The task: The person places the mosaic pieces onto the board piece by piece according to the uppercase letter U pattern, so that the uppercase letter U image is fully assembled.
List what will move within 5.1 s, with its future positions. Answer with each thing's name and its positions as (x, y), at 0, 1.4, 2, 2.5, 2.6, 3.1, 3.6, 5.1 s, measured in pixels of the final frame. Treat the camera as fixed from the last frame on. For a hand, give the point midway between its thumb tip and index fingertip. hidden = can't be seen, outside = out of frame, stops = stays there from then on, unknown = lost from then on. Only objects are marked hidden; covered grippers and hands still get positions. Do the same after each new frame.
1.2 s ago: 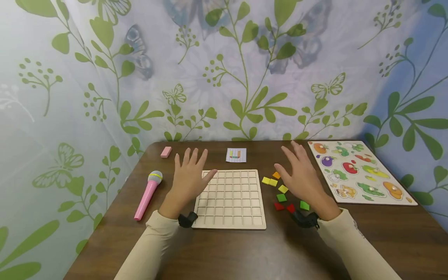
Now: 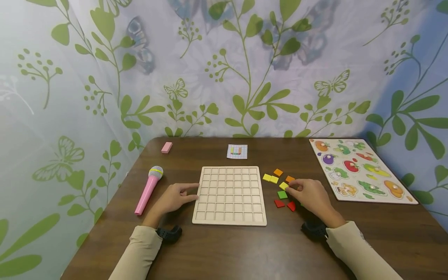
yellow square mosaic tile: (283, 186) (284, 185) (284, 185) (281, 184) (278, 184) (264, 181) (250, 177) (219, 176)
right hand: (291, 189) (292, 189) (292, 189) (289, 188) (286, 188) (270, 185) (256, 178) (224, 177)

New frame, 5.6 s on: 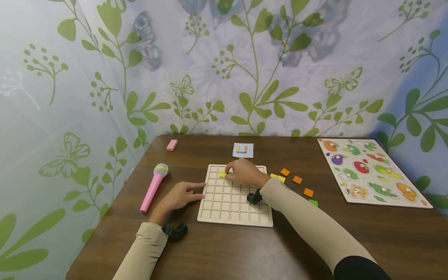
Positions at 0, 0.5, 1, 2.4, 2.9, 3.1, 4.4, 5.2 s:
right hand: (227, 176) (224, 176) (225, 176) (267, 168) (284, 176) (288, 179) (286, 183) (286, 183)

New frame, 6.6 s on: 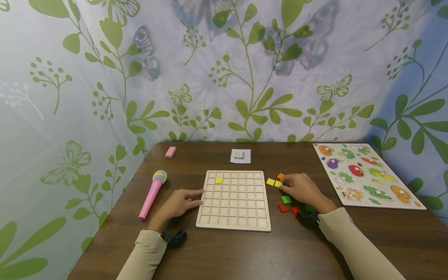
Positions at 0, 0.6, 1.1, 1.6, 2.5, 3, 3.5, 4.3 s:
yellow square mosaic tile: (278, 184) (272, 182) (263, 183) (247, 183) (225, 187) (218, 187) stops
right hand: (283, 187) (277, 184) (267, 186) (251, 185) (228, 188) (222, 187) stops

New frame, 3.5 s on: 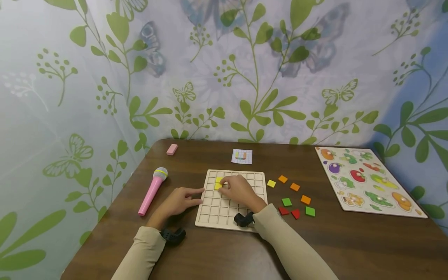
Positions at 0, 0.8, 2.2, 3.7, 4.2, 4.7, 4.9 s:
right hand: (221, 188) (221, 188) (260, 186) (275, 186) stops

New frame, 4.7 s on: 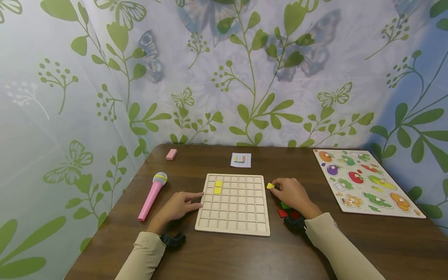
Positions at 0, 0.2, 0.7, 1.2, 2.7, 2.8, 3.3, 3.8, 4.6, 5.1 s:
yellow square mosaic tile: (270, 186) (270, 186) (268, 184) (258, 184) (222, 194) (220, 196) (215, 197) stops
right hand: (274, 188) (274, 189) (272, 187) (261, 186) (226, 196) (224, 197) (219, 198) (219, 198) (225, 198) (243, 205)

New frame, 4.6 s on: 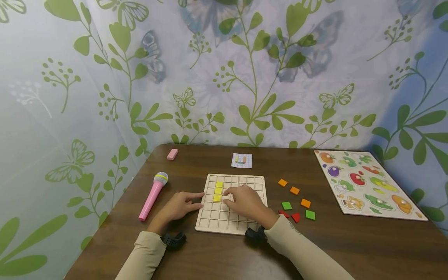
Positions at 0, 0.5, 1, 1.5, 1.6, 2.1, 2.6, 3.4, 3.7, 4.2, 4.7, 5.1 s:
red square mosaic tile: (284, 213) (284, 213) (284, 213) (284, 213) (284, 213) (283, 214) (281, 214) (283, 216) (283, 216) (282, 216) (276, 215) (271, 217)
right hand: (226, 199) (244, 205) (269, 211) (287, 217) (288, 217) (287, 218) (286, 218) (283, 217) (283, 218) (282, 218) (276, 217) (271, 219)

